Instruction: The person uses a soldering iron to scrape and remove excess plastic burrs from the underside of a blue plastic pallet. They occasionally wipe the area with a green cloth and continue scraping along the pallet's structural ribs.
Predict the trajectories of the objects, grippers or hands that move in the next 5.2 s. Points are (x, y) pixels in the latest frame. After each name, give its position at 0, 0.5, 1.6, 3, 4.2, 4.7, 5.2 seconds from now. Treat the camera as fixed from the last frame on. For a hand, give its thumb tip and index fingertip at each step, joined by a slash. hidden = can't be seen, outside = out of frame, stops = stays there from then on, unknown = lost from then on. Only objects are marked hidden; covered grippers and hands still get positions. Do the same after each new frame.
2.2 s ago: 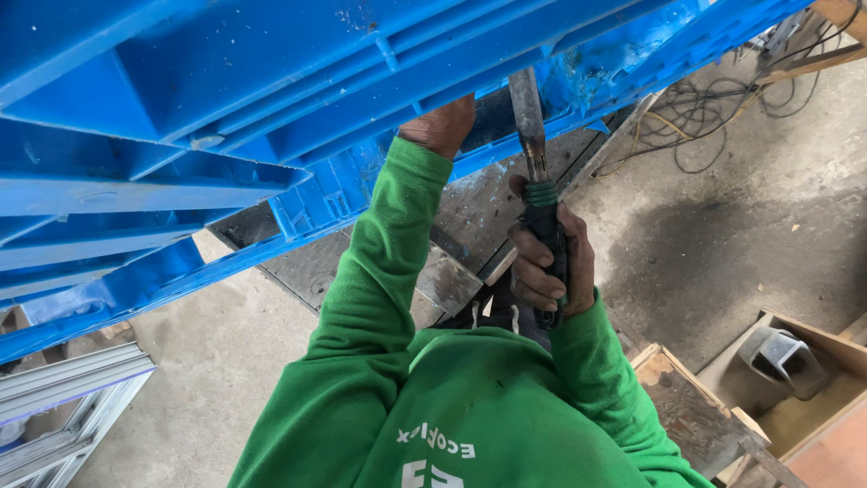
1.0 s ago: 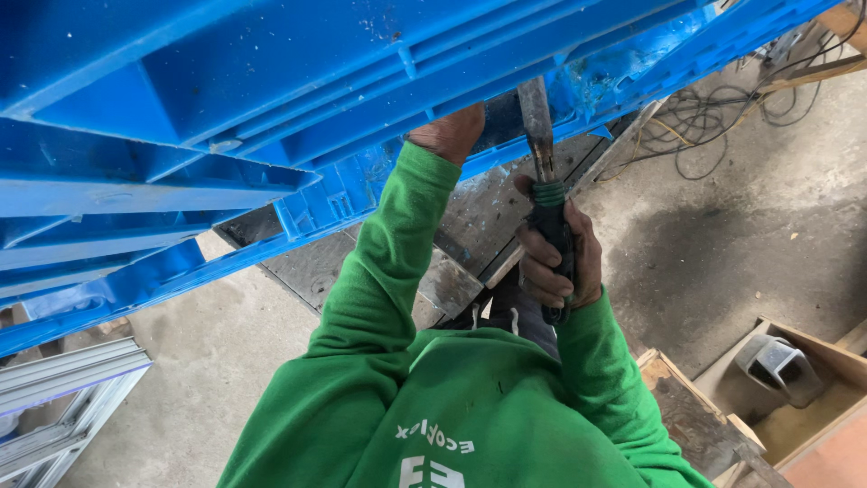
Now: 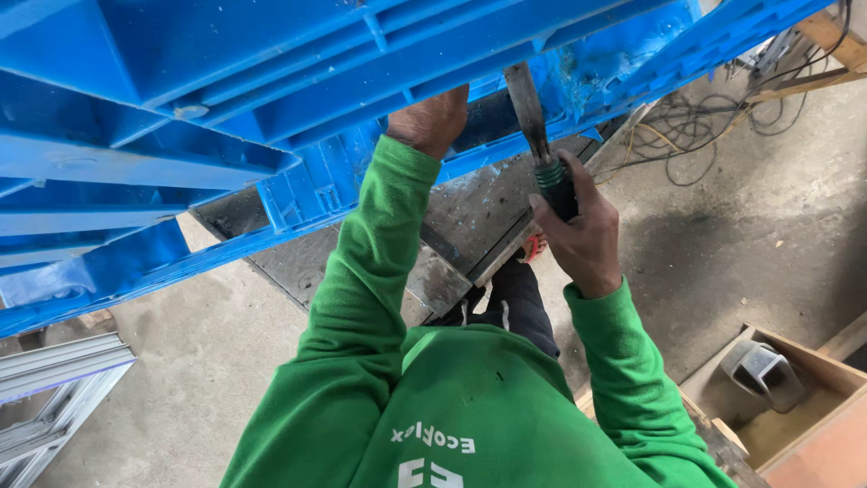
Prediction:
soldering iron with green and black taped handle: (550, 175) (549, 162) (546, 159) (513, 184) (540, 216) (549, 188) (549, 184)
left hand: (452, 72)/(448, 49) (460, 77)/(454, 50) (454, 79)/(452, 55) (462, 69)/(453, 54) (457, 67)/(449, 40) (451, 70)/(447, 58) (451, 83)/(450, 68)
right hand: (536, 200)/(560, 154) (535, 184)/(567, 139) (531, 182)/(566, 138) (496, 206)/(541, 158) (520, 243)/(537, 200) (565, 209)/(526, 183) (577, 190)/(518, 187)

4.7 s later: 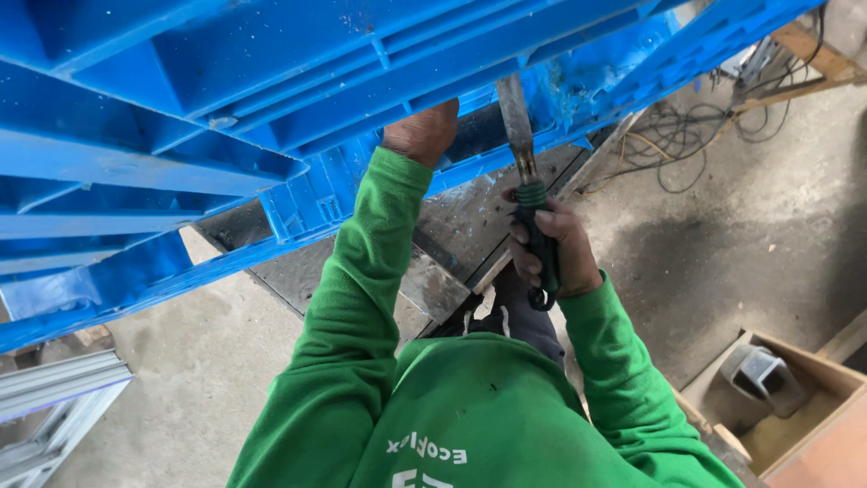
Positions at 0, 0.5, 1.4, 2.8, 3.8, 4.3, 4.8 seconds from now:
soldering iron with green and black taped handle: (531, 198) (528, 191) (423, 260) (296, 251) (219, 272) (197, 259) (176, 260)
left hand: (441, 92)/(438, 81) (442, 104)/(441, 90) (339, 196)/(349, 191) (284, 249)/(345, 234) (287, 152)/(292, 155) (306, 132)/(312, 142) (308, 134)/(311, 139)
right hand: (545, 216)/(510, 194) (553, 197)/(501, 195) (439, 280)/(409, 265) (306, 306)/(278, 273) (237, 302)/(212, 280) (218, 289)/(187, 270) (193, 292)/(168, 276)

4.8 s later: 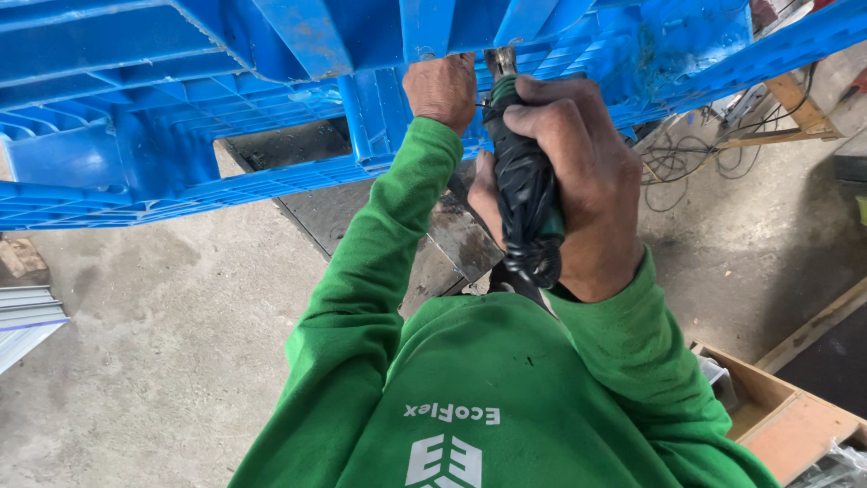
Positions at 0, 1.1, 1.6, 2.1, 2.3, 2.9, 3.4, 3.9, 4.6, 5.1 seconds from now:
soldering iron with green and black taped handle: (511, 108) (589, 81) (526, 98) (574, 66) (572, 65) (575, 116) (521, 105) (595, 77) (484, 105) (565, 142)
left hand: (470, 42)/(462, 51) (480, 49)/(471, 56) (474, 47)/(467, 63) (472, 49)/(462, 59) (471, 51)/(463, 61) (468, 54)/(462, 60) (468, 54)/(460, 57) (467, 56)/(461, 60) stops
right hand: (480, 161)/(520, 122) (574, 119)/(619, 73) (509, 139)/(543, 109) (582, 104)/(604, 78) (576, 102)/(601, 81) (570, 155)/(600, 120) (503, 161)/(528, 128) (588, 114)/(615, 67) (445, 147)/(492, 114) (549, 193)/(575, 156)

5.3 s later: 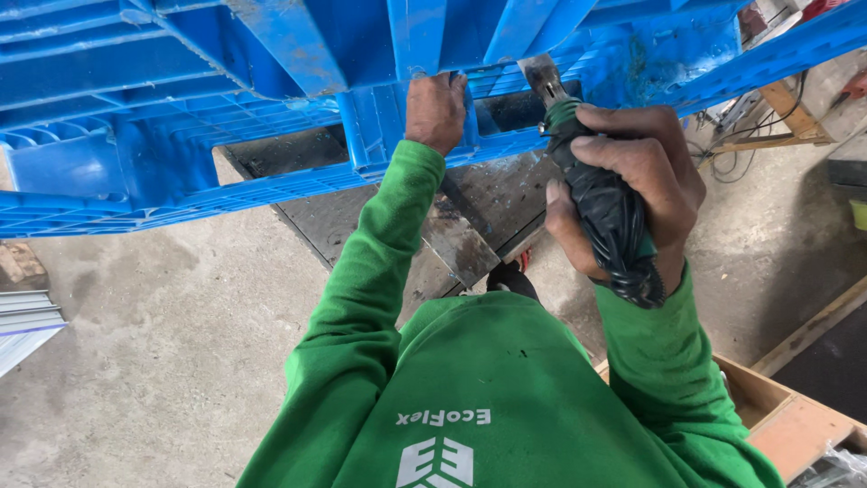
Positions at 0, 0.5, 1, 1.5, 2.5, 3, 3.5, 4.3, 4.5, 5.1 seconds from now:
soldering iron with green and black taped handle: (573, 133) (561, 129) (505, 130) (450, 118) (523, 134) (562, 153) (639, 136) (573, 85) (561, 71) (551, 81)
left hand: (464, 77)/(457, 82) (462, 76)/(457, 80) (460, 76)/(453, 81) (456, 79)/(448, 69) (458, 81)/(451, 81) (455, 85)/(445, 59) (457, 84)/(442, 68) (463, 77)/(453, 67) (465, 71)/(453, 87) (465, 70)/(453, 80)
right hand: (555, 186)/(582, 151) (539, 183)/(566, 142) (474, 180)/(504, 150) (405, 174)/(444, 135) (495, 179)/(528, 151) (578, 225)/(565, 199) (625, 195)/(657, 163) (569, 127)/(589, 89) (566, 121)/(582, 82) (551, 121)/(567, 86)

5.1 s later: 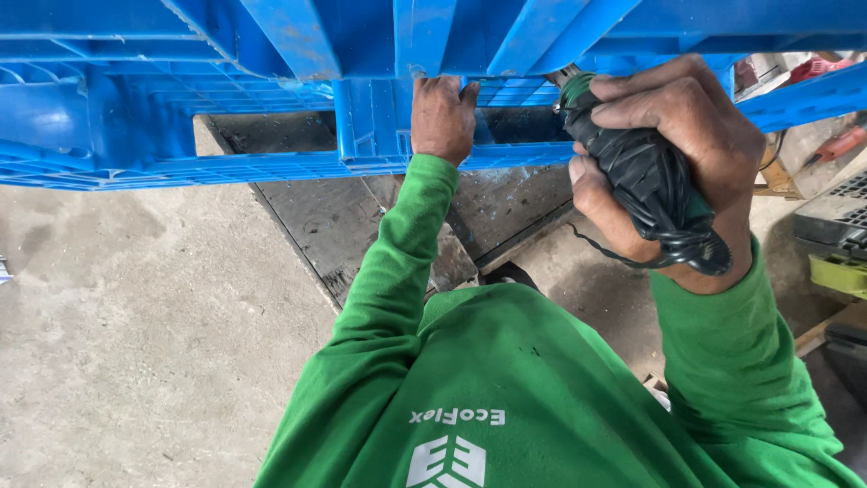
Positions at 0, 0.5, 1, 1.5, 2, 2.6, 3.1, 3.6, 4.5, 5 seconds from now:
soldering iron with green and black taped handle: (592, 111) (610, 98) (613, 100) (597, 106) (600, 106) (576, 127) (590, 123) (608, 131) (516, 209) (510, 188)
left hand: (477, 83)/(464, 91) (479, 84)/(466, 92) (479, 85)/(468, 80) (475, 84)/(464, 57) (474, 85)/(465, 58) (474, 85)/(464, 57) (474, 87)/(462, 54) (472, 85)/(465, 53) (494, 230)/(523, 236) (489, 203)/(505, 219)
right hand: (584, 152)/(610, 120) (607, 142)/(636, 112) (611, 142)/(643, 114) (591, 156)/(614, 117) (596, 155)/(618, 120) (565, 183)/(588, 147) (582, 165)/(604, 132) (609, 182)/(638, 156) (507, 248)/(529, 230) (496, 219)/(524, 205)

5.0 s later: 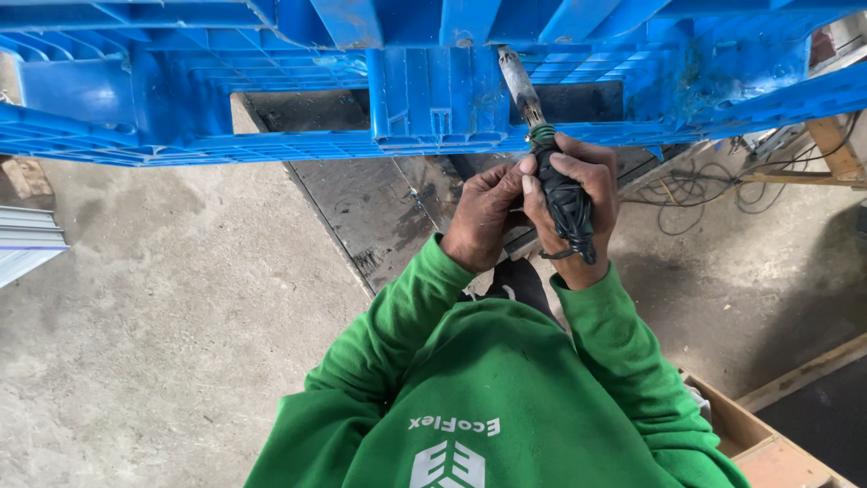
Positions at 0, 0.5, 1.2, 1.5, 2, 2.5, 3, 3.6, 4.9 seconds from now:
soldering iron with green and black taped handle: (545, 144) (552, 124) (572, 167) (572, 144) (553, 114) (565, 108) (579, 93) (574, 89) (608, 77)
left hand: (520, 162)/(536, 180) (414, 135)/(371, 108) (460, 174)/(441, 163) (540, 183)/(588, 189) (573, 118)/(602, 114) (595, 118)/(608, 108) (527, 140)/(496, 126) (441, 126)/(446, 120) (457, 121)/(440, 108)
right hand: (527, 176)/(559, 160) (538, 162)/(568, 145) (584, 209)/(601, 185) (596, 185)/(602, 154) (595, 157)/(586, 114) (667, 82)/(638, 58) (612, 108)/(590, 72) (605, 112)/(575, 67) (641, 98)/(615, 54)

